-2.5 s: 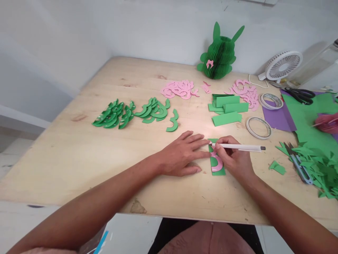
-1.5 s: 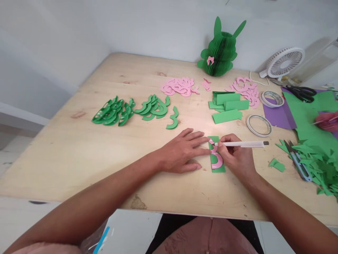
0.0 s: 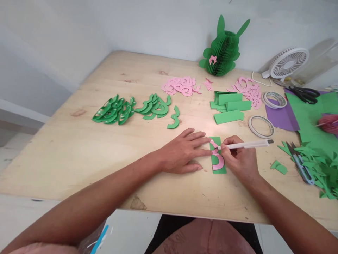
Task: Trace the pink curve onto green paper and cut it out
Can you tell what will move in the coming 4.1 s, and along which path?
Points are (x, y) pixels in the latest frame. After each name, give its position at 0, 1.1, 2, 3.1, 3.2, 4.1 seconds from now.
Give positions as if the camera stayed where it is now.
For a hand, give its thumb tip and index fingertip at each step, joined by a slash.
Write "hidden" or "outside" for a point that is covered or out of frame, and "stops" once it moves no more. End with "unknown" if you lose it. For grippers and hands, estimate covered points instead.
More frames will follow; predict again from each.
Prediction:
white pen with dark end: (245, 145) (244, 146) (245, 146) (249, 148) (246, 150) (250, 150)
right hand: (223, 147)/(223, 150) (221, 147)/(222, 151) (223, 146)/(222, 150) (224, 143)/(221, 143) stops

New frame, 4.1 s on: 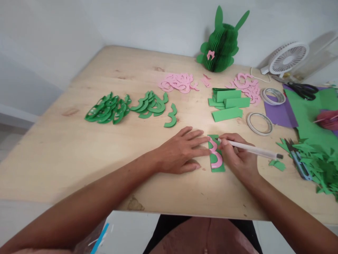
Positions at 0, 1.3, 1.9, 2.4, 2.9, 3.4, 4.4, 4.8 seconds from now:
white pen with dark end: (249, 148) (241, 144) (243, 143) (244, 142) (246, 142) (242, 144) stops
right hand: (222, 142)/(219, 142) (218, 145)/(218, 149) (220, 145)/(220, 149) (222, 144)/(221, 148) (222, 144)/(221, 147) (218, 144)/(218, 149) stops

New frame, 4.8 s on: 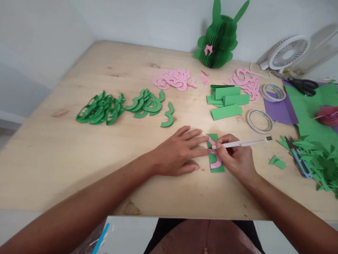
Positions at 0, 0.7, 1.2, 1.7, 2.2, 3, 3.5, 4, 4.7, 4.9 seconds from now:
white pen with dark end: (241, 143) (243, 142) (244, 142) (245, 142) (246, 142) (248, 140) (250, 149) (241, 186) (236, 191) (236, 190)
right hand: (216, 144)/(216, 149) (219, 144)/(219, 149) (219, 144)/(220, 148) (221, 144)/(220, 148) (222, 144)/(221, 148) (222, 140)/(222, 144) (223, 141)/(218, 139) (223, 166)/(217, 160) (221, 167)/(216, 160) (220, 168)/(216, 160)

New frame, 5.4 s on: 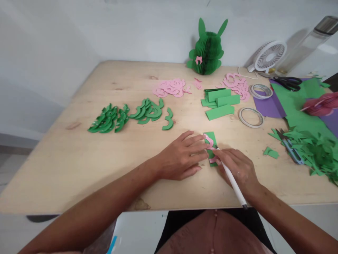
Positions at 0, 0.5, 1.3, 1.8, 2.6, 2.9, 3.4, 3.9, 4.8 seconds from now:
white pen with dark end: (232, 179) (232, 178) (232, 179) (234, 177) (242, 151) (240, 153) stops
left hand: (200, 166)/(208, 158) (201, 174)/(212, 163) (200, 173)/(212, 163) stops
right hand: (218, 160)/(211, 153) (218, 161)/(211, 153) (218, 160)/(211, 153) (219, 160)/(212, 153) (216, 150)/(217, 150) (214, 152)/(215, 151) stops

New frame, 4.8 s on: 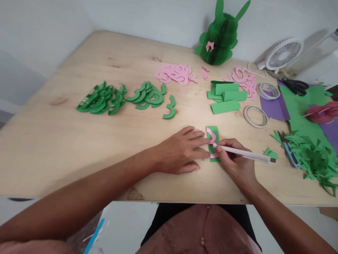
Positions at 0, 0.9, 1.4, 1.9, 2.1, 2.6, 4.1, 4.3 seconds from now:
white pen with dark end: (244, 153) (244, 153) (245, 154) (247, 156) (247, 156) (248, 157) (250, 159) (251, 159)
right hand: (217, 148)/(217, 148) (217, 148)/(218, 148) (218, 149)/(218, 149) (219, 149)/(220, 150) (220, 149)/(220, 150) (221, 149)/(221, 151) (222, 151)/(224, 154) (222, 151)/(224, 155)

